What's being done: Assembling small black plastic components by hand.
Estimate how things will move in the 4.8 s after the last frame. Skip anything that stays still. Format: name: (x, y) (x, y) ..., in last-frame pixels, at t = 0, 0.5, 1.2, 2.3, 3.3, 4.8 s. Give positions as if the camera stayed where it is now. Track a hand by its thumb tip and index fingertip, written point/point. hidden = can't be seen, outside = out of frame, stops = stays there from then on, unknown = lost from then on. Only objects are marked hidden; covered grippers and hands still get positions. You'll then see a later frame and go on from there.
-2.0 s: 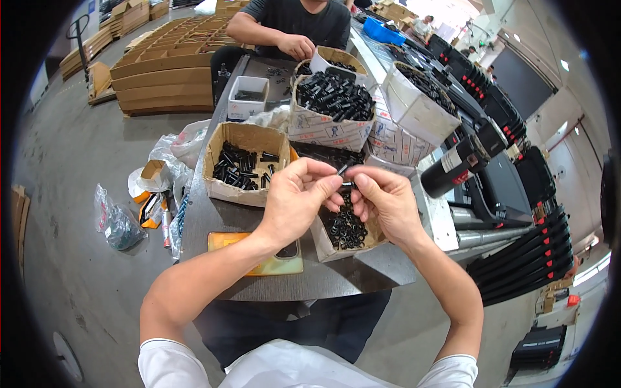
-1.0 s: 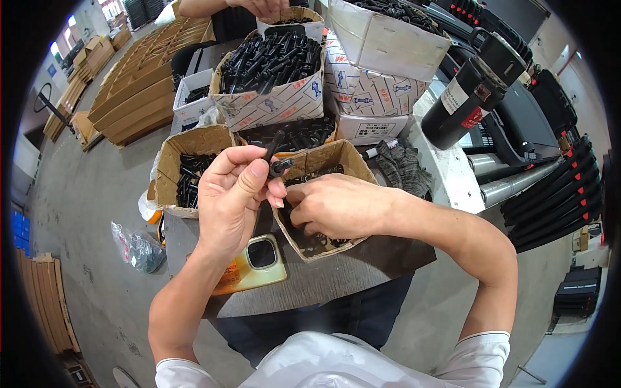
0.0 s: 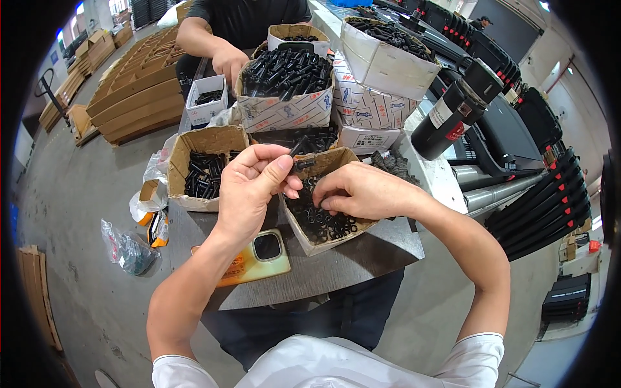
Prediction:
small black washers: hidden hidden (332, 167) (314, 138) (316, 147) hidden
left hand: (284, 157)/(288, 153) (286, 156)/(289, 152) (294, 161)/(296, 157) (295, 161)/(300, 156) (297, 165)/(303, 162) (299, 161)/(305, 144)
right hand: (330, 203)/(322, 203) (315, 214)/(313, 208) (339, 157)/(328, 156) (322, 134)/(308, 130) (323, 139)/(309, 143) (307, 158)/(300, 147)

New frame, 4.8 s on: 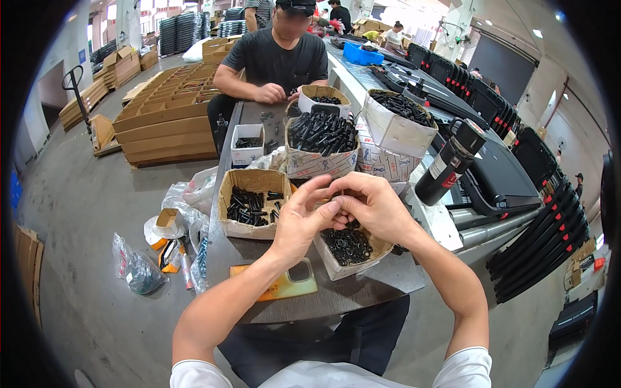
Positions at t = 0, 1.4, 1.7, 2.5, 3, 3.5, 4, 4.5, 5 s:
pair of black bolts: hidden hidden hidden hidden hidden hidden (338, 188) (333, 202) (334, 197)
left hand: (332, 202)/(335, 190) (345, 217)/(350, 209) unknown
right hand: (338, 200)/(333, 191) (300, 128)/(299, 130) (301, 129)/(298, 129) (341, 150)/(341, 144) (355, 236)/(350, 226) (351, 237)/(349, 229) (338, 193)/(331, 182) (354, 208)/(349, 196) (341, 203)/(341, 196)

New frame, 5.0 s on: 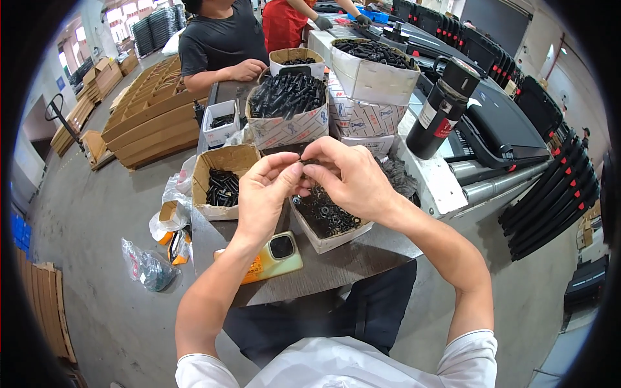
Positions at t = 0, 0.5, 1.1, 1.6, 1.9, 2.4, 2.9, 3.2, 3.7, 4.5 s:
pair of black bolts: (307, 163) (303, 162) (298, 162) (310, 172) (313, 174) (313, 174) (309, 171) (311, 171) (304, 170) (306, 169)
small black washers: hidden hidden hidden hidden (334, 180) (330, 182) (325, 181) (326, 176) (325, 173) (323, 170)
left hand: (297, 167)/(302, 156) (289, 166)/(292, 155) (286, 166)/(289, 156) (298, 175)/(302, 167) (303, 178)/(305, 171) (305, 178)/(305, 170) (300, 175)/(299, 167) (302, 177)/(301, 169) (291, 170)/(293, 168) (293, 171)/(295, 167)
right hand: (312, 168)/(313, 161) (320, 172)/(320, 165) (319, 216)/(324, 206) (331, 184)/(333, 190) (337, 174)/(332, 183) (334, 175)/(323, 179) (333, 175)/(323, 175) (333, 172)/(325, 171) (317, 167)/(309, 168) (332, 165)/(322, 163)

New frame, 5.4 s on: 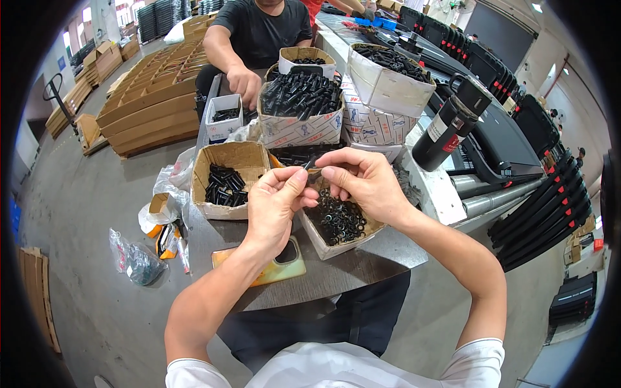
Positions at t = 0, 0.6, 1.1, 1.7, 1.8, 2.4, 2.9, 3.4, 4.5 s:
pair of black bolts: (311, 170) (320, 172) (324, 178) (322, 178) (324, 177) (309, 175) (312, 175) (320, 178) (326, 177)
left hand: (301, 171)/(302, 171) (305, 174)/(309, 172) (309, 176)/(312, 174) (311, 179)/(315, 176) (312, 180)/(315, 177) (292, 172)/(301, 167) (293, 172)/(302, 165) (302, 175)/(310, 170) (313, 179)/(318, 176)
right hand: (326, 171)/(319, 168) (351, 176)/(336, 167) (351, 169)/(341, 166) (342, 158)/(332, 151) (340, 156)/(329, 149) (330, 166)/(325, 165) (341, 223)/(339, 217) (341, 220)/(338, 212) (337, 162)/(335, 168)

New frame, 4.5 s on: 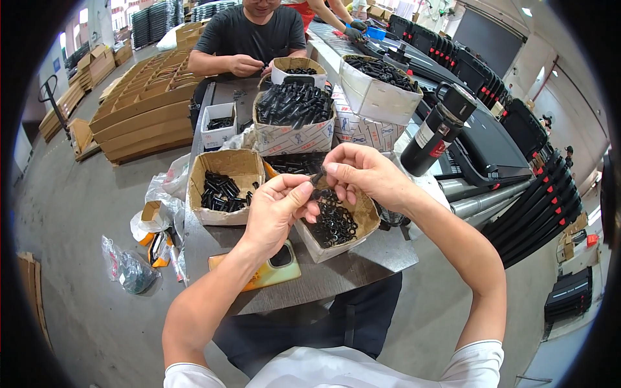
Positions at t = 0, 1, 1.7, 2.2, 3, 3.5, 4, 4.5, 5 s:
pair of black bolts: (318, 182) (316, 183) (298, 104) (295, 114) hidden hidden hidden hidden hidden
pair of black bolts: hidden hidden hidden hidden hidden hidden (228, 164) (297, 186) (289, 179)
left hand: (306, 184)/(311, 182) (310, 188)/(309, 180) (318, 194)/(325, 186) (321, 193)/(330, 189) (220, 184)/(229, 172) (220, 188)/(229, 183) (224, 173)/(223, 167) (291, 192)/(299, 182) (286, 184)/(288, 172)
right hand: (329, 168)/(327, 174) (325, 178)/(318, 170) (305, 101)/(301, 97) (297, 109)/(295, 108) outside/(222, 377) (368, 207)/(363, 199) (342, 218)/(334, 213) (333, 220)/(333, 218) (316, 232)/(319, 223)

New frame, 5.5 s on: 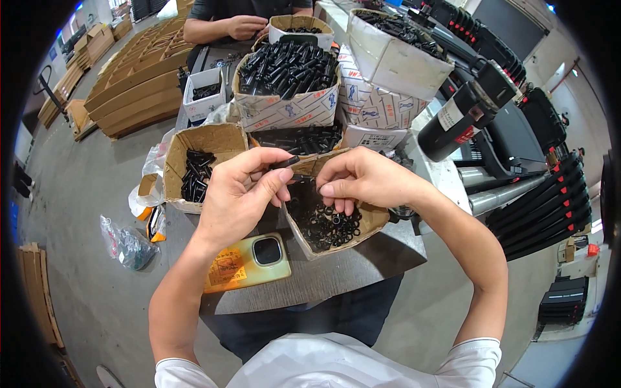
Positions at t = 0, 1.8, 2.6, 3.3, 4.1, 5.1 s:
pair of black bolts: (288, 168) (301, 158) (302, 161) (308, 176) (286, 158) (307, 173)
left hand: (285, 174)/(291, 160) (292, 161)/(304, 156) (298, 166)/(312, 155) (298, 169)/(312, 163) (273, 162)/(288, 151) (297, 173)/(309, 167)
right hand: (325, 195)/(322, 196) (321, 153)/(313, 151) (318, 171)/(315, 167) (310, 154)/(305, 153) (310, 210)/(314, 206) (338, 163)/(333, 165)

